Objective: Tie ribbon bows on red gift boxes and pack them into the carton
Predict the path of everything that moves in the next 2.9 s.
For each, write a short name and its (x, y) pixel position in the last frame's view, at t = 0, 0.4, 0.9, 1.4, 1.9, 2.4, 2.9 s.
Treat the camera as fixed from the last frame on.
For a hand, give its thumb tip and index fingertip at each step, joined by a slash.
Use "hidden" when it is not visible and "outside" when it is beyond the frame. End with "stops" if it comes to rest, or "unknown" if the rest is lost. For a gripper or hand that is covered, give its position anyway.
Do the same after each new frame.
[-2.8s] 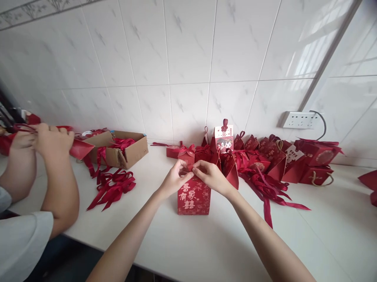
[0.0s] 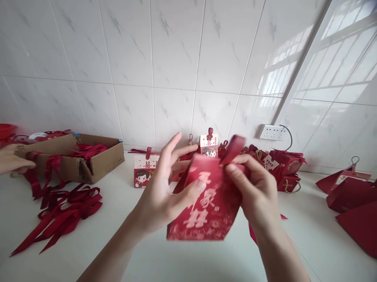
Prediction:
red floral gift box with Chinese characters: (203, 200) (234, 168) (217, 161) (218, 164) (226, 178) (230, 193) (211, 206)
left hand: (202, 184)/(183, 134) (216, 199)/(209, 157) (185, 150)/(195, 150) (186, 149)/(197, 157) (205, 179)/(199, 163) (209, 215)/(209, 155) (194, 167)/(195, 166)
right hand: (228, 164)/(229, 169) (276, 151)/(269, 152) (265, 151)/(248, 141) (260, 149)/(245, 144) (237, 153)/(234, 147) (237, 155)/(236, 145) (226, 167)/(224, 160)

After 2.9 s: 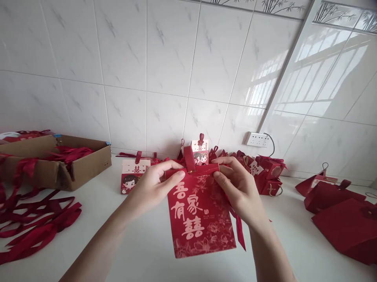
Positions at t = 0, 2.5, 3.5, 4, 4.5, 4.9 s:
red floral gift box with Chinese characters: (200, 211) (300, 276) hidden hidden hidden hidden
left hand: (185, 173)/(186, 171) (254, 256)/(249, 244) outside/(265, 273) outside (225, 269)/(234, 248) (139, 193)/(129, 178)
right hand: (215, 172)/(213, 165) (330, 249)/(333, 262) unknown

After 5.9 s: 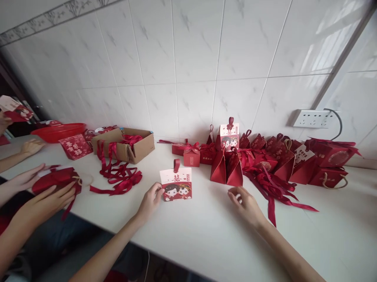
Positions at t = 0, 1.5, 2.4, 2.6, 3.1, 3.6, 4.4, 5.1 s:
red and cream gift box with cartoon couple: (176, 185) (195, 240) stops
left hand: (163, 188)/(161, 193) (195, 203)/(196, 202) (194, 214)/(203, 201) (194, 214)/(203, 200) (194, 212)/(202, 198) (194, 212)/(203, 200) (195, 212)/(203, 205) (194, 214)/(203, 205)
right hand: (228, 193)/(229, 196) (203, 213)/(203, 212) stops

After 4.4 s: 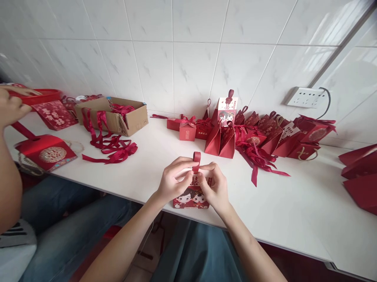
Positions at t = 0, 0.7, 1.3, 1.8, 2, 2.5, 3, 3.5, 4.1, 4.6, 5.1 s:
red and cream gift box with cartoon couple: (191, 193) (191, 193) (192, 193) (191, 195) (191, 195) (195, 193) (202, 185) (230, 186) (216, 190) (213, 191) (217, 193)
left hand: (192, 172)/(200, 165) (192, 173)/(201, 165) (192, 171)/(200, 164) (192, 174)/(200, 166) (192, 173)/(200, 167) (191, 174)/(196, 170) (184, 196)/(174, 171) (215, 208)/(202, 175) (194, 178)/(198, 172) (192, 179)/(196, 178) (185, 181)/(193, 188)
right hand: (199, 173)/(198, 172) (199, 173)/(198, 172) (197, 171)/(199, 173) (197, 174)/(200, 175) (198, 174)/(200, 176) (208, 190)/(219, 163) (218, 186)/(216, 179) (237, 192)/(237, 183) (249, 191)/(233, 203) (236, 191)/(236, 203) (228, 198)/(228, 208)

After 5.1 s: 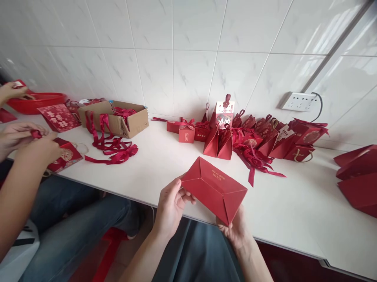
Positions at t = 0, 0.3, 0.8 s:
left hand: (183, 178)/(191, 185) (185, 180)/(194, 182) (189, 193)/(187, 167)
right hand: (224, 196)/(225, 206) (228, 194)/(223, 203) (231, 193)/(225, 186)

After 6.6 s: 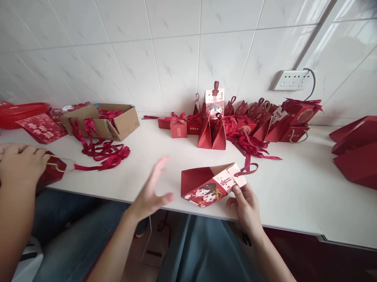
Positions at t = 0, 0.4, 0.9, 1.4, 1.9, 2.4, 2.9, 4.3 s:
red and cream gift box with cartoon couple: (211, 186) (220, 196) (213, 189) (216, 190) (216, 185) (224, 189) (231, 192) (219, 196)
left hand: (173, 186)/(167, 160) (199, 214)/(193, 175) (196, 207)/(182, 167) (195, 178)/(214, 185) (213, 206)/(193, 172) (218, 212)/(190, 167) (205, 182)/(224, 188) (208, 212)/(195, 174)
right hand: (234, 183)/(230, 180) (233, 187)/(235, 182) (237, 189)/(235, 185) (233, 158)/(236, 183) (251, 165)/(237, 166) (257, 173)/(245, 171) (260, 169)/(254, 188) (258, 185)/(247, 181)

